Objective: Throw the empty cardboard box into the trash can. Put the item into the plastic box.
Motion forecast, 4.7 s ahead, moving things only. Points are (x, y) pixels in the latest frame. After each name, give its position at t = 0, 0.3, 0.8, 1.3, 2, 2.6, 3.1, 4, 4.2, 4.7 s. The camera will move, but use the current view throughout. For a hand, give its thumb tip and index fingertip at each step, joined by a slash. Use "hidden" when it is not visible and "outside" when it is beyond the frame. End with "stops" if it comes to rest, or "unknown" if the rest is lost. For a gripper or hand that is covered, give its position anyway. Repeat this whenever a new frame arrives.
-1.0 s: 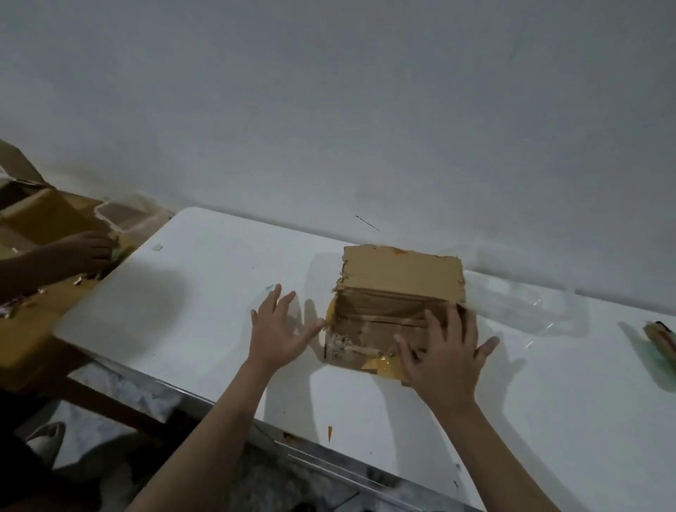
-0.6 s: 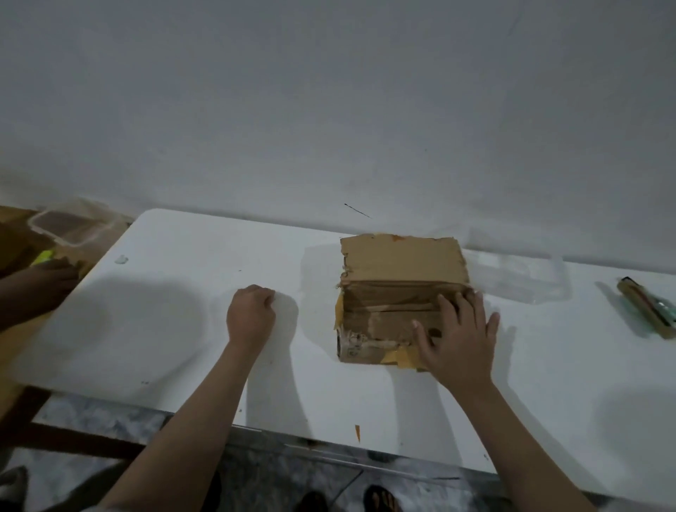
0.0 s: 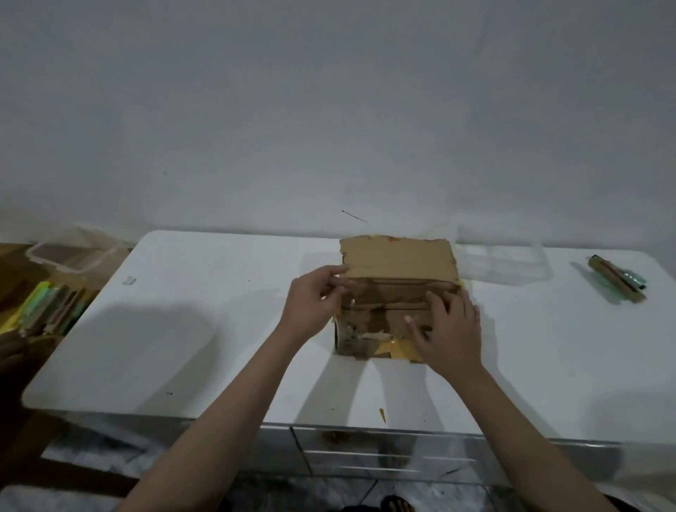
brown cardboard box: (398, 301) (395, 303) (400, 312) (433, 315) outside outside outside hidden hidden hidden
bunch of pens and stationery: (617, 279) (617, 279) (617, 279) (617, 279) (617, 279) (617, 279) (617, 279) (607, 272) (605, 272) (619, 252)
left hand: (340, 290)/(346, 271) (351, 303)/(340, 277) (328, 257)/(361, 269) (398, 306)/(395, 287) outside outside outside (491, 264)/(458, 239) (493, 261)/(461, 239) (507, 260)/(476, 240)
right hand: (409, 318)/(429, 306) (443, 298)/(462, 283) (498, 271)/(454, 274) (485, 319)/(507, 287) outside outside outside (591, 289)/(605, 271) (592, 286)/(603, 282) (606, 258)/(617, 246)

